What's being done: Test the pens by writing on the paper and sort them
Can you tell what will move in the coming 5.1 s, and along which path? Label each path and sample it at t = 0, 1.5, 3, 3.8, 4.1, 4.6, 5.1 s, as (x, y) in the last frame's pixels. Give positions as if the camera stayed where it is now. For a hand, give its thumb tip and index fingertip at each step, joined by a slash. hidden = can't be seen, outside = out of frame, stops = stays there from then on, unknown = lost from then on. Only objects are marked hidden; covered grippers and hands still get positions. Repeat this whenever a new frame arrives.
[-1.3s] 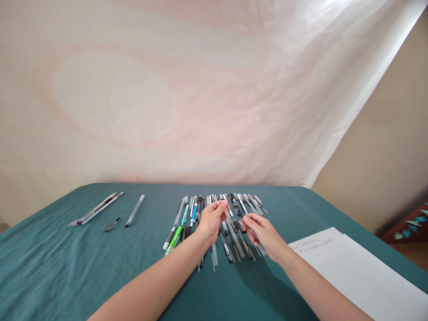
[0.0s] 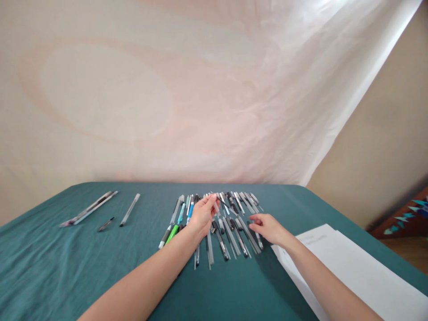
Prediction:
left hand: (218, 196)/(217, 197) (237, 212)/(237, 212) (236, 213)/(234, 215) (242, 219)/(239, 222) (238, 216)/(238, 220) (234, 212)/(236, 219) (232, 210)/(233, 215)
right hand: (250, 225)/(248, 219) (240, 220)/(240, 225) (254, 227)/(257, 232) (243, 224)/(243, 226) (250, 225)/(250, 228) (253, 220)/(253, 223) (253, 220)/(255, 225)

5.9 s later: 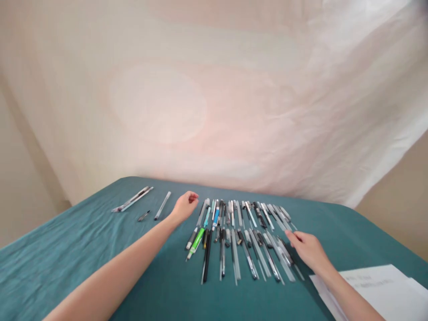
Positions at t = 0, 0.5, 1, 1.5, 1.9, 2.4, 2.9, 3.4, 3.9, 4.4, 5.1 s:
clear pen barrel: (163, 206) (170, 201) (176, 197) (203, 208) (269, 262) (269, 270) (262, 271) (260, 275) (262, 275) (259, 267) (256, 262)
small clear pen cap: hidden hidden hidden (210, 190) (275, 234) (270, 238) (270, 235) (269, 237) (290, 229) (285, 232) (284, 233)
left hand: (198, 201)/(199, 198) (172, 202)/(173, 194) (177, 200)/(178, 196) (209, 198)/(212, 200) (274, 244)/(278, 246) (274, 245)/(277, 251) (270, 237)/(271, 252) (274, 240)/(275, 255) (269, 240)/(274, 251) (262, 232)/(267, 239) (256, 228)/(261, 234)
right hand: (288, 231)/(295, 248) (287, 233)/(295, 250) (286, 232)/(295, 248) (293, 226)/(299, 240) (295, 223)/(299, 236) (270, 232)/(266, 241) (270, 233)/(270, 247) (271, 234)/(270, 247) (291, 229)/(289, 236) (288, 233)/(285, 236) (288, 234)/(285, 235)

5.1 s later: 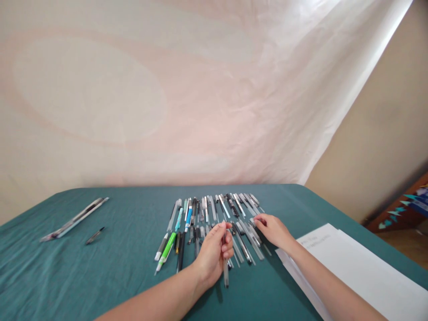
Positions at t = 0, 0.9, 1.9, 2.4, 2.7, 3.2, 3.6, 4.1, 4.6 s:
clear pen barrel: (225, 259) (226, 226) (221, 218) stops
left hand: (225, 224)/(230, 228) (215, 211)/(219, 209) (218, 215)/(218, 216) stops
right hand: (256, 221)/(254, 222) (234, 237)/(234, 247) (242, 221)/(241, 231) (243, 220)/(241, 232) (241, 224)/(242, 230) (243, 220)/(241, 234) (243, 221)/(241, 234) (241, 223)/(240, 234) (240, 228)/(242, 228)

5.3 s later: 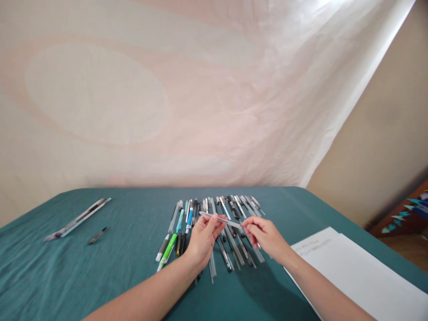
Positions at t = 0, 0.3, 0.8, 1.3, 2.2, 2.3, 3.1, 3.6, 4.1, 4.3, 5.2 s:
clear pen barrel: (221, 219) (221, 220) (218, 220) (215, 218) (217, 220) (217, 220) (237, 242) (252, 267) (252, 257) (255, 258) (255, 260)
thin ink refill: hidden hidden (244, 237) (270, 227) (267, 236) (267, 236) (273, 241) (273, 241) (265, 244) (277, 245) (265, 244)
left hand: (216, 215)/(216, 220) (217, 216)/(217, 220) (215, 215)/(214, 220) (213, 213)/(212, 217) (215, 214)/(214, 219) (215, 214)/(214, 219) (232, 229)/(237, 234) (250, 248)/(253, 258) (249, 248)/(249, 252) (251, 250)/(250, 251) (252, 250)/(252, 253)
right hand: (248, 227)/(243, 228) (243, 225)/(241, 231) (258, 242)/(259, 246) (293, 237)/(288, 237) (295, 256)/(295, 259) (292, 258)/(293, 261) (299, 251)/(305, 256) (284, 237)/(279, 237) (262, 229)/(259, 227) (270, 226)/(268, 228) (263, 232)/(266, 235)

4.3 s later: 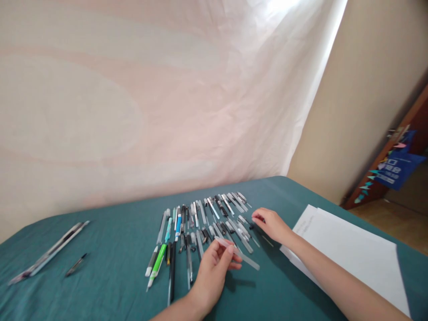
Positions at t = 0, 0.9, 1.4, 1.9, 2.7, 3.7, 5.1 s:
clear pen barrel: (238, 253) (239, 255) (239, 257) (237, 254) (257, 229) (256, 233) (256, 233)
thin ink refill: (262, 235) (252, 237) (252, 236) (260, 239) stops
pale blue-white pen: (61, 247) (61, 247) (61, 247) (61, 247) (61, 247) (61, 247) (112, 217)
left hand: (233, 246)/(234, 248) (234, 247)/(236, 248) (230, 243)/(234, 249) (230, 245)/(235, 247) (248, 272)/(251, 283) (132, 215)/(130, 212) (122, 208)/(124, 206)
right hand: (253, 220)/(252, 221) (249, 226)/(251, 228) (252, 224)/(254, 228) (246, 229)/(247, 235) (256, 229)/(257, 229) (254, 223)/(258, 228) (253, 225)/(256, 229)

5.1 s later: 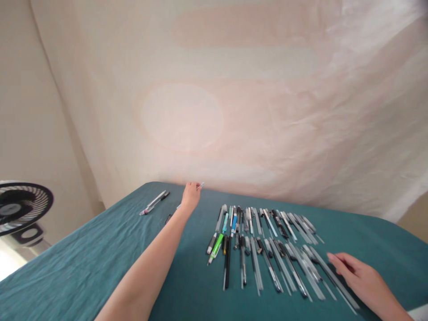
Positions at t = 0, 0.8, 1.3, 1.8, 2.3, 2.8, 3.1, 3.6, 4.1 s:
pale blue-white pen: (194, 192) (292, 283) (315, 308) (310, 310) (313, 306) (314, 300) (315, 295) stops
small clear pen tip cone: hidden hidden (318, 268) (315, 265) (342, 252) (327, 247) stops
left hand: (201, 188)/(201, 186) (313, 254)/(309, 259) (321, 270)/(327, 281) (318, 269)/(321, 283) (312, 267)/(322, 274) (317, 270)/(323, 268) (315, 264)/(321, 263) (316, 264)/(322, 270) (317, 265)/(324, 272)
right hand: (331, 260)/(333, 268) (339, 248)/(339, 261) (315, 257)/(311, 262) (314, 255)/(313, 267) (342, 245)/(334, 243) (334, 249)/(326, 244) (332, 251)/(327, 246) (329, 249)/(325, 251) (331, 248)/(325, 251)

